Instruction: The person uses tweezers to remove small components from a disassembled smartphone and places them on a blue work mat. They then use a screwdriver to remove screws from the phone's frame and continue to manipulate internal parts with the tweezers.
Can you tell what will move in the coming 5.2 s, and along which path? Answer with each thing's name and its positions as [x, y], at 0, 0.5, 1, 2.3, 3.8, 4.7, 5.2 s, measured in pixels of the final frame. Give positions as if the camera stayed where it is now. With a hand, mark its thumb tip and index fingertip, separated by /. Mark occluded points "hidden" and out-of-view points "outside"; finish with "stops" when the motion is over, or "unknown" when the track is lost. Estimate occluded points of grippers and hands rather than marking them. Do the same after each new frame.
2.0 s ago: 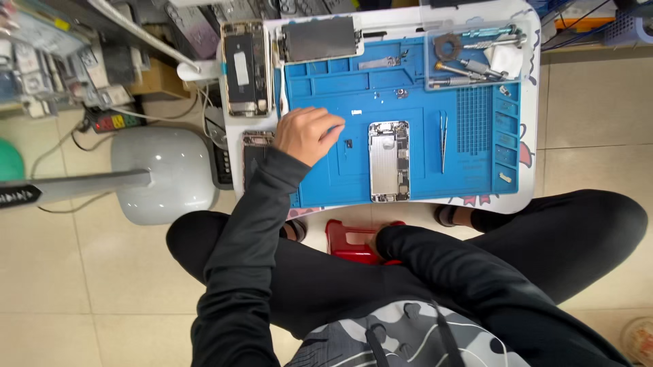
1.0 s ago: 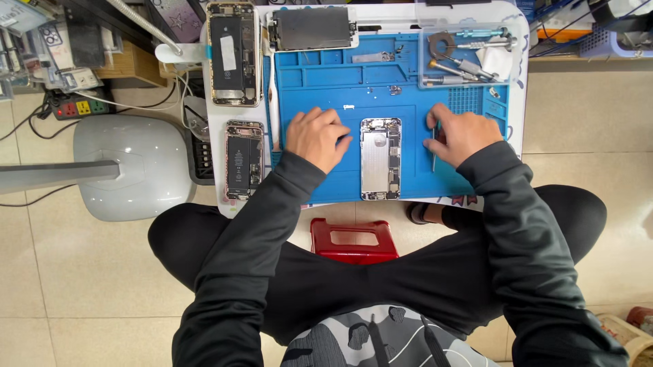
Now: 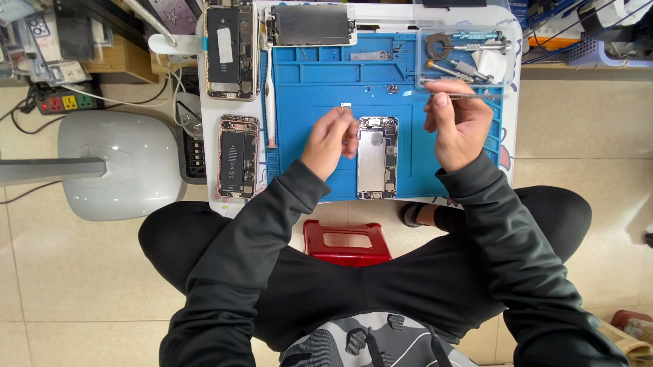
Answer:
metal tweezers: [459, 96] [418, 128] [412, 134] [412, 131] stops
left hand: [348, 114]/[355, 125] [358, 119]/[366, 125] [359, 123]/[368, 130] stops
right hand: [442, 91]/[428, 88] [388, 124]/[391, 119] [384, 126]/[385, 128] stops

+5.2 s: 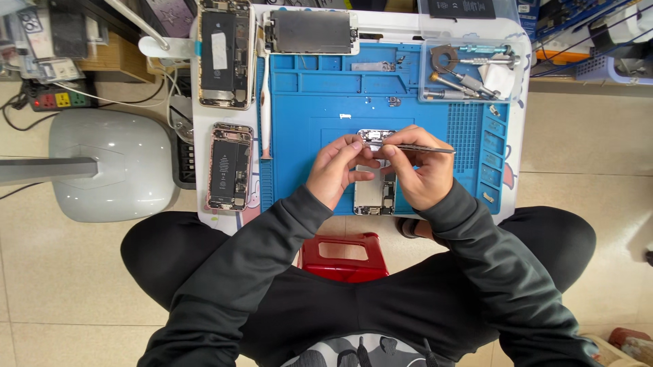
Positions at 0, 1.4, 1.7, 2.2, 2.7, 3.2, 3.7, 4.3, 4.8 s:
metal tweezers: [413, 148] [411, 146] [387, 107] [347, 99] [345, 100] [370, 98] [423, 141] [405, 145] [414, 137]
small black phone component: [363, 144] [368, 138] [335, 148] [335, 148] [335, 148] [334, 148] [332, 151] [370, 144] [379, 145]
left hand: [358, 144]/[367, 147] [367, 144]/[358, 130] [305, 132]/[305, 127] [331, 162]/[325, 141] [334, 155]/[330, 141] [334, 154]/[332, 146] [331, 157]/[331, 149] [369, 151]/[365, 137] [380, 158]/[376, 142]
right hand: [386, 145]/[385, 144] [384, 144]/[383, 142] [365, 104]/[362, 104] [332, 99]/[330, 100] [330, 98]/[328, 99] [346, 99]/[347, 95] [397, 140]/[396, 135] [375, 146]/[385, 138] [387, 138]/[398, 133]

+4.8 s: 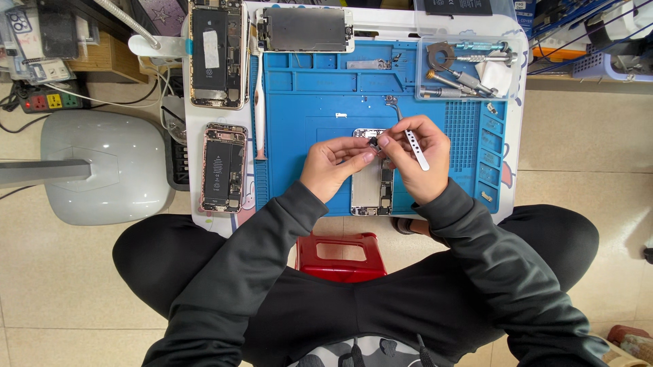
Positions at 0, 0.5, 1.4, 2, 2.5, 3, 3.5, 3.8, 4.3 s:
metal tweezers: [410, 136] [405, 140] [403, 163] [400, 162] [401, 162] [410, 141] [363, 142] [369, 139] [376, 127]
small black phone component: [374, 144] [368, 144] [359, 137] [359, 139] [360, 139] [344, 124] [323, 108] [326, 109] [345, 123]
left hand: [375, 157]/[371, 141] [371, 152]/[368, 145] [358, 143]/[358, 140] [358, 144]/[359, 141] [357, 145]/[358, 142] [341, 128]/[342, 128] [320, 114]/[323, 115] [324, 116]/[326, 116] [343, 130]/[342, 126]
right hand: [383, 137]/[394, 131] [379, 141]/[388, 134] [383, 153]/[380, 155] [383, 153]/[378, 153] [382, 153]/[377, 155] [391, 140]/[385, 138] [353, 143]/[347, 143] [354, 142]/[350, 138] [345, 124]/[352, 123]

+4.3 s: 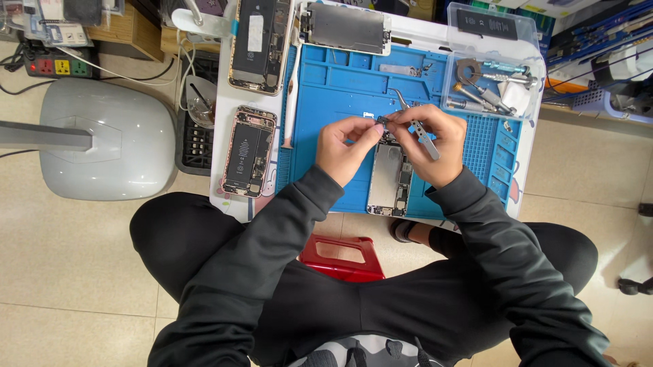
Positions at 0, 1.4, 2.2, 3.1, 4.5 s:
metal tweezers: [419, 127] [371, 101] [371, 96] [370, 99] [409, 146]
small black phone component: [383, 121] [354, 104] stops
left hand: [381, 129]/[378, 125] [338, 123]/[340, 110] [336, 119]/[341, 110] [337, 117]/[340, 110] [338, 122]/[343, 105]
right hand: [388, 121]/[396, 121] [366, 97]/[362, 101] [363, 98]/[362, 93] [362, 98]/[362, 93] [386, 148]/[389, 141]

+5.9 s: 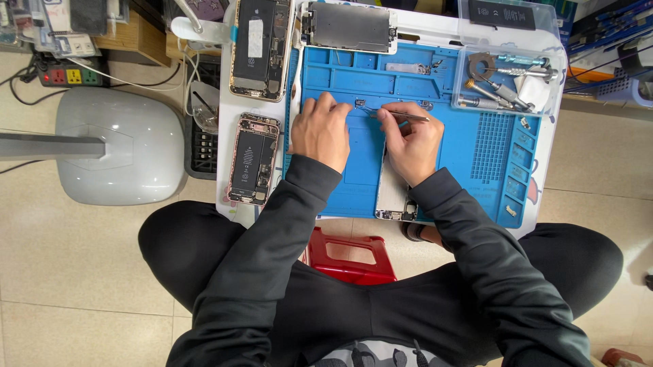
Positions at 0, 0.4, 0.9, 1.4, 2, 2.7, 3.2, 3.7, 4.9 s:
metal tweezers: [398, 115] [393, 114] [394, 118] [391, 120] [476, 134] [484, 177] stops
grey precision screwdriver: [506, 93] [506, 93] [506, 93] [506, 93] [506, 93] [506, 93] [508, 93] [547, 87] [426, 125]
left hand: [341, 125]/[347, 110] [342, 123]/[348, 110] [343, 124]/[349, 109] [345, 124]/[349, 110] [357, 129]/[354, 113] [399, 176]/[393, 148] [408, 175]/[398, 146] [409, 172]/[395, 138] [390, 162]/[395, 141]
right hand: [385, 109]/[383, 108] [379, 110]/[379, 110] [379, 111]/[380, 110] [378, 111]/[379, 112] [436, 114]/[436, 111] [457, 181]/[463, 163] [511, 93]/[517, 88] [528, 87]/[540, 80] [413, 129]/[412, 121]

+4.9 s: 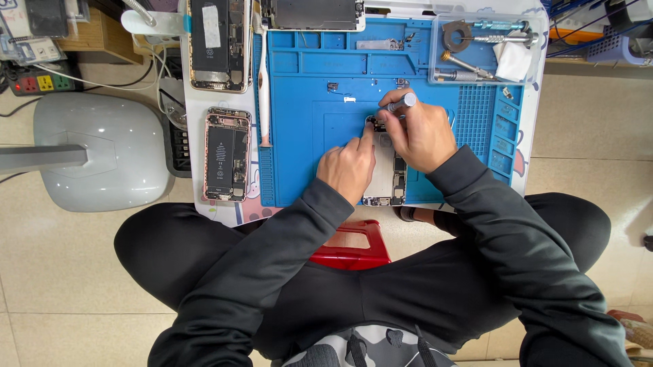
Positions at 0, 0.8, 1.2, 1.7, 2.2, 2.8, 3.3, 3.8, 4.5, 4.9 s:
grey precision screwdriver: [399, 105] [390, 110] [382, 114] [371, 119] [377, 117] [383, 115] [391, 110] [403, 94] [407, 93] [425, 90]
left hand: [368, 147]/[371, 125] [377, 150]/[369, 140] [375, 151]/[371, 125] [381, 149]/[369, 140] [375, 154]/[370, 124] [378, 152]/[370, 126] [378, 153]/[372, 122] [381, 155]/[371, 121] [352, 126]/[365, 109] [347, 126]/[365, 109]
right hand: [386, 111]/[384, 103] [372, 112]/[380, 107] [366, 105]/[371, 101] [374, 119]/[371, 117] [385, 107]/[381, 104] [368, 117]/[377, 100] [389, 110]/[386, 101] [394, 97]/[405, 86] [395, 99]/[406, 86] [415, 91]/[426, 84]

